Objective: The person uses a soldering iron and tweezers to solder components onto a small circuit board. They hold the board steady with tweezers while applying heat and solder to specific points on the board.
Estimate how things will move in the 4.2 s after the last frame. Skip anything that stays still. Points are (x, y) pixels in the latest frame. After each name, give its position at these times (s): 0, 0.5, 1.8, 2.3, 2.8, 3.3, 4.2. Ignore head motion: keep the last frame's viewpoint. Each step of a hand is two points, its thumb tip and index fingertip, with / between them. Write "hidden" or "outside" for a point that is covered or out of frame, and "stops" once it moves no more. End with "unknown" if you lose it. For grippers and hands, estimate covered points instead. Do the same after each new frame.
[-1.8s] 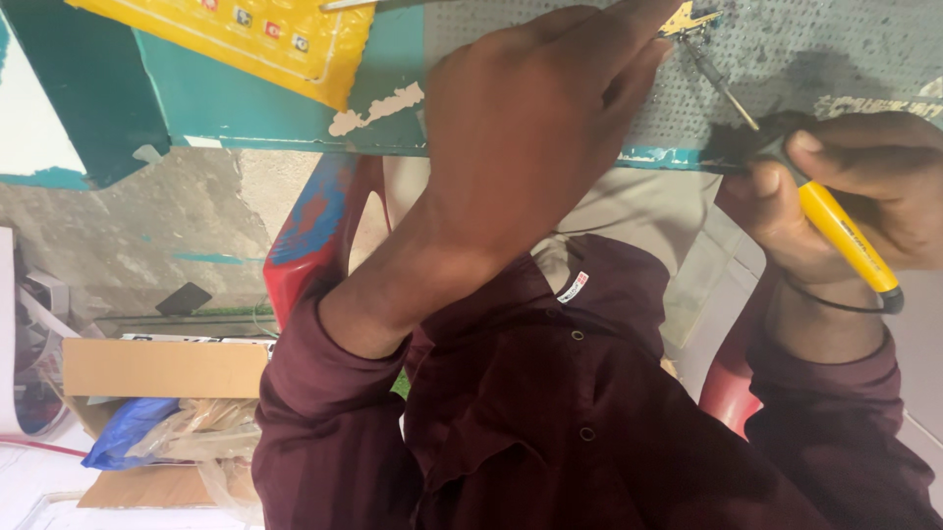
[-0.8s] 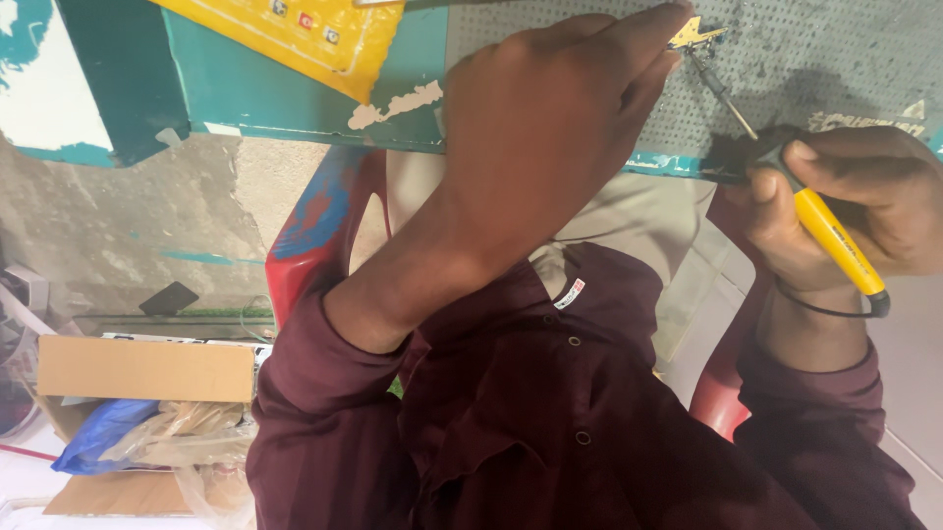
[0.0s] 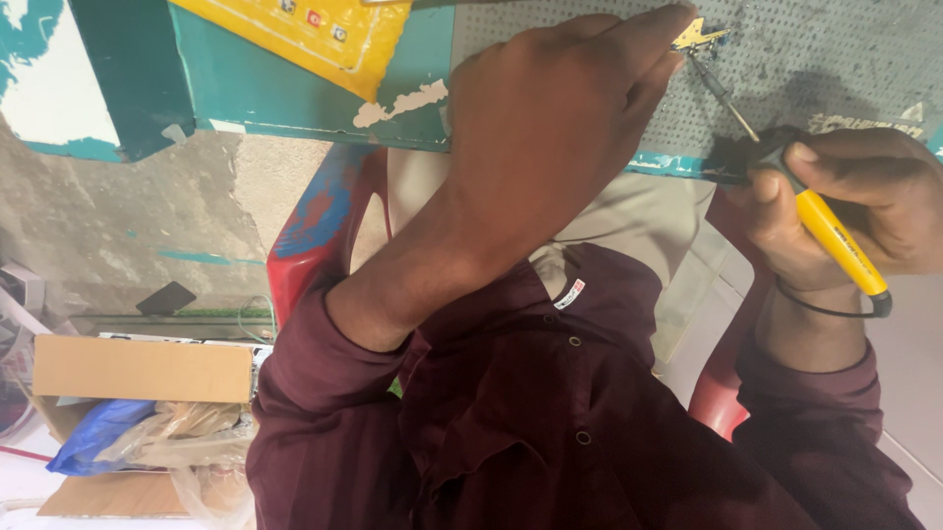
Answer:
left hand: (676, 68)/(683, 5) (676, 69)/(681, 12) (680, 67)/(688, 8) (679, 67)/(689, 8) (680, 69)/(687, 11) (680, 71)/(688, 7) (683, 67)/outside

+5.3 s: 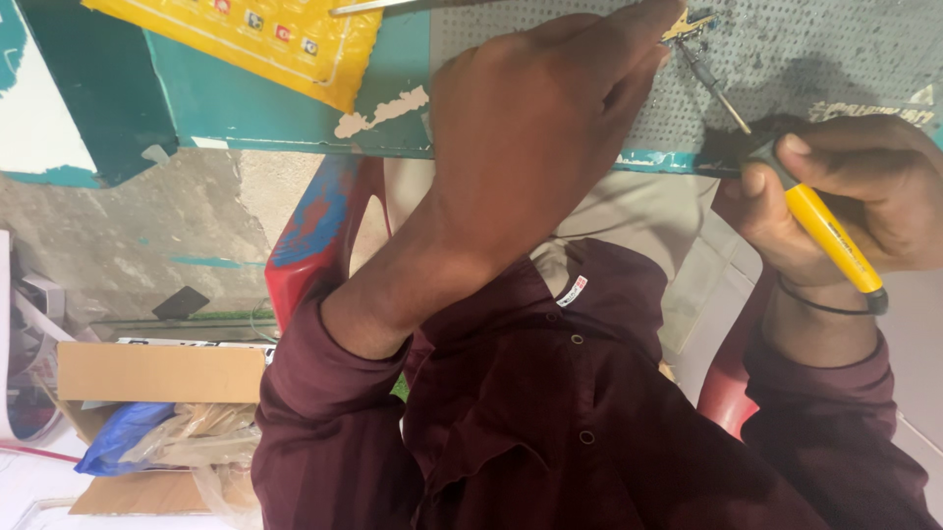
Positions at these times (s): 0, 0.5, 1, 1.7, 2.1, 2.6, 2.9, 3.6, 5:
yellow-handled soldering iron: (794, 191) (791, 189) (797, 190) (791, 190) (785, 192) (820, 189) (875, 219) (884, 200) (794, 219)
small gold circuit board: (681, 26) (679, 25) (678, 23) (677, 23) (666, 30) (641, 38) (618, 45) (593, 25) (593, 25)
left hand: (659, 64)/outside (658, 56)/outside (658, 55)/outside (658, 61)/outside (661, 59)/outside (676, 68)/outside (686, 86)/(693, 31) outside outside
right hand: (744, 174)/(794, 144) (736, 177)/(809, 148) (743, 172)/(805, 146) (745, 177)/(795, 153) (742, 172)/(795, 146) (775, 164)/(835, 150) (829, 175)/(888, 174) (845, 164)/(906, 166) (770, 206)/(798, 199)

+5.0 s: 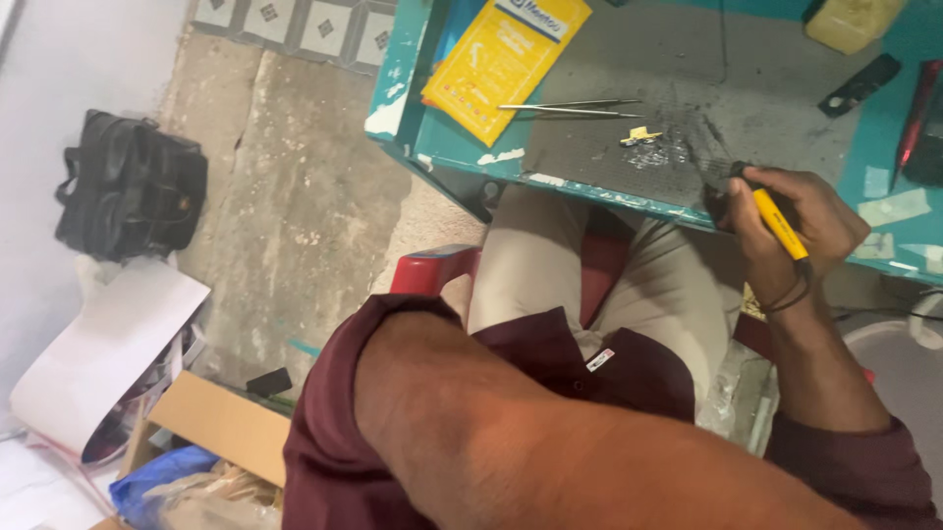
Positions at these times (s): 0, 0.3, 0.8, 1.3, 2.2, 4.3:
yellow-handled soldering iron: (759, 196) (761, 208) (783, 215) (929, 113) hidden (935, 150)
left hand: (731, 506)/(725, 491) (746, 467)/(736, 452) (829, 369)/(821, 353) outside outside unknown
right hand: (742, 189)/(755, 179) (745, 182)/(761, 176) (763, 189)/(787, 184) (898, 104)/outside (782, 192)/(800, 169) (886, 139)/(936, 111)

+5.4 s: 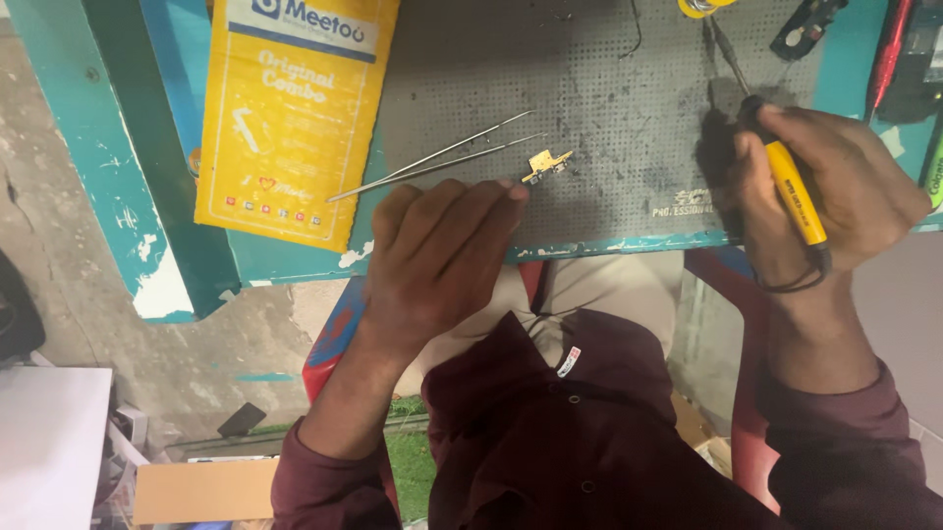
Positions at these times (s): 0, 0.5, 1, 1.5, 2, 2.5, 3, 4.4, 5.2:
yellow-handled soldering iron: (774, 147) (771, 147) (771, 149) (768, 148) (767, 147) (768, 143) (756, 145) (682, 250) (693, 248)
small gold circuit board: (547, 162) (546, 163) (545, 164) (545, 163) (545, 163) (543, 161) (541, 162) (527, 170) (517, 167)
left hand: (503, 211)/(513, 190) (498, 216)/(512, 188) (498, 216)/(513, 190) (493, 217)/(513, 188) (490, 218)/(513, 190) (491, 217)/(511, 190) (490, 221)/(509, 190) (508, 206)/(483, 162) (474, 214)/(478, 171)
right hand: (752, 150)/(769, 121) (751, 153)/(767, 120) (750, 153)/(770, 121) (748, 156)/(764, 122) (748, 155)/(764, 123) (750, 158)/(763, 119) (740, 153)/(753, 119) (660, 245)/(672, 220) (665, 245)/(679, 220)

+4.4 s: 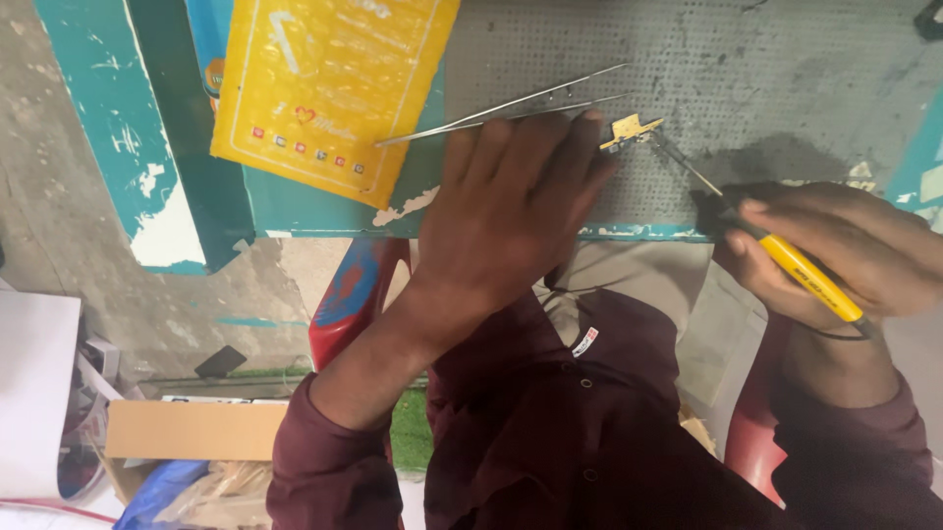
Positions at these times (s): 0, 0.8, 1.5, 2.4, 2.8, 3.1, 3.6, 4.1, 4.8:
small gold circuit board: (631, 131) (619, 126) stops
left hand: (600, 172)/(591, 115) (562, 177)/(582, 126) (567, 177)/(583, 132) (565, 183)/(584, 130) (564, 184)/(579, 138) (567, 178)/(577, 137) (569, 178)/(576, 140) (565, 182)/(577, 142) (583, 169)/(587, 139)

